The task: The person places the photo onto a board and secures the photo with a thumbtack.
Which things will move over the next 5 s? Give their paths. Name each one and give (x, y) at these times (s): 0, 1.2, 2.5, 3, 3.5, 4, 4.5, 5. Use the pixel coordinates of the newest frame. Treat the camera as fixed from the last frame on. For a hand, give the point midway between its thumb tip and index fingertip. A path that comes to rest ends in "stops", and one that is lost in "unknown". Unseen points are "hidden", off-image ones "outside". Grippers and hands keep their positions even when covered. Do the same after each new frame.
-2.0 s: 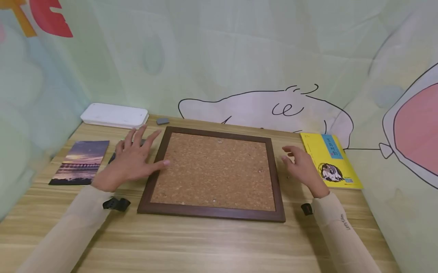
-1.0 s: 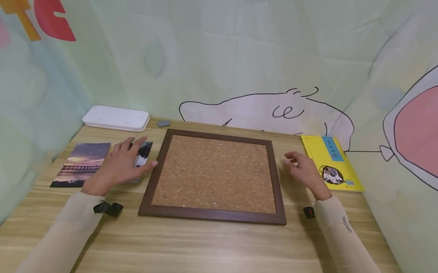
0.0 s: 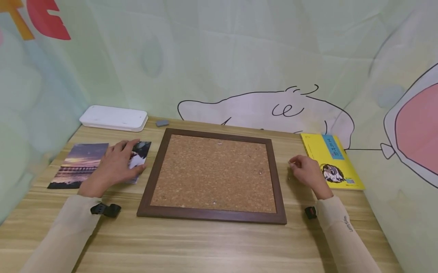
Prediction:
cat photo: (131, 161) (135, 161) (134, 160) (133, 156) (146, 164) (151, 162) (161, 160) (170, 162)
metal thumbtack: hidden (289, 168) (286, 162) (282, 161) (277, 160) (270, 158) (261, 156) (249, 155)
left hand: (136, 152) (137, 155) (118, 140) (117, 135) (132, 144) (138, 141) (147, 140) (155, 141)
right hand: (281, 162) (281, 167) (278, 161) (275, 161) (269, 159) (262, 158) (252, 155) (242, 155)

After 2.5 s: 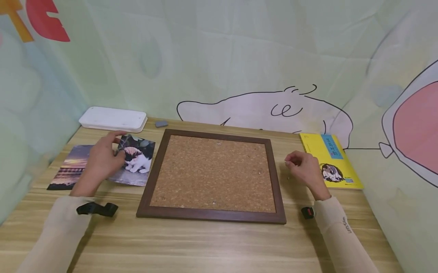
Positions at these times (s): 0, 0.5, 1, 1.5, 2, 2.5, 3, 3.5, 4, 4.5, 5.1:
cat photo: (133, 161) (132, 156) (145, 164) (150, 162) (159, 160) (168, 162) (177, 163) (183, 164) (186, 166) stops
metal thumbtack: (285, 162) (281, 161) (276, 160) (269, 157) (260, 156) (248, 155) (241, 154) (238, 153) (232, 153) (224, 151) (208, 151)
left hand: (118, 141) (116, 136) (132, 145) (137, 141) (146, 141) (154, 142) (163, 144) (169, 146) (172, 149) (171, 155) (173, 155)
right hand: (277, 161) (274, 161) (268, 159) (261, 158) (251, 155) (241, 155) (234, 153) (231, 153) (226, 153) (217, 151) (201, 152)

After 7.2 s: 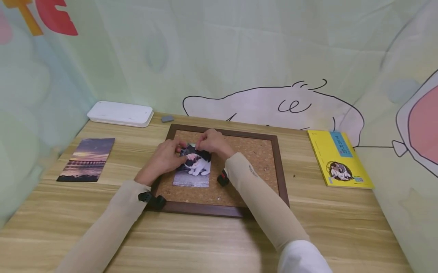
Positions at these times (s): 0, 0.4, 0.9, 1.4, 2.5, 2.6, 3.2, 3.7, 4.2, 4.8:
left hand: (179, 152) (179, 152) (179, 152) (179, 152) (149, 144) (145, 145) (123, 144) (109, 146) (99, 148) (92, 153)
right hand: (190, 147) (190, 148) (191, 148) (190, 146) (217, 145) (221, 145) (243, 150) (256, 156) (271, 161) (282, 167)

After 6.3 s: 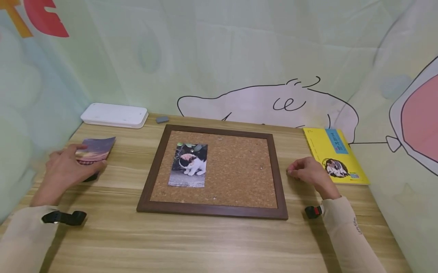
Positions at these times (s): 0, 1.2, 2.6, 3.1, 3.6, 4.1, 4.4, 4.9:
sunset bridge photo: (90, 158) (116, 155) (168, 150) (177, 150) (191, 150) (204, 154) (212, 155) (225, 157)
metal thumbtack: (288, 173) (288, 168) (276, 160) (272, 159) (269, 156) (267, 155) stops
left hand: (88, 154) (97, 152) (148, 148) (157, 148) (170, 147) (185, 151) (192, 152) (205, 154)
right hand: (278, 171) (279, 168) (268, 159) (264, 158) (261, 155) (259, 153) stops

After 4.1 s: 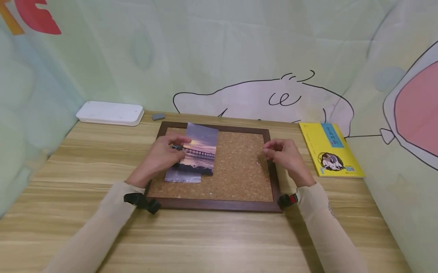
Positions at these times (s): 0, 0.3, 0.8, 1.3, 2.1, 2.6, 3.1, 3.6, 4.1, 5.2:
sunset bridge photo: (199, 149) (207, 150) (220, 152) (225, 155) (237, 162) stops
metal thumbtack: (263, 149) (262, 149) (260, 147) (256, 147) (249, 148) (244, 149) (242, 149) stops
left hand: (181, 148) (189, 148) (201, 150) (208, 152) (219, 160) (221, 162) stops
right hand: (255, 149) (254, 148) (252, 147) (249, 147) (240, 149) (236, 149) stops

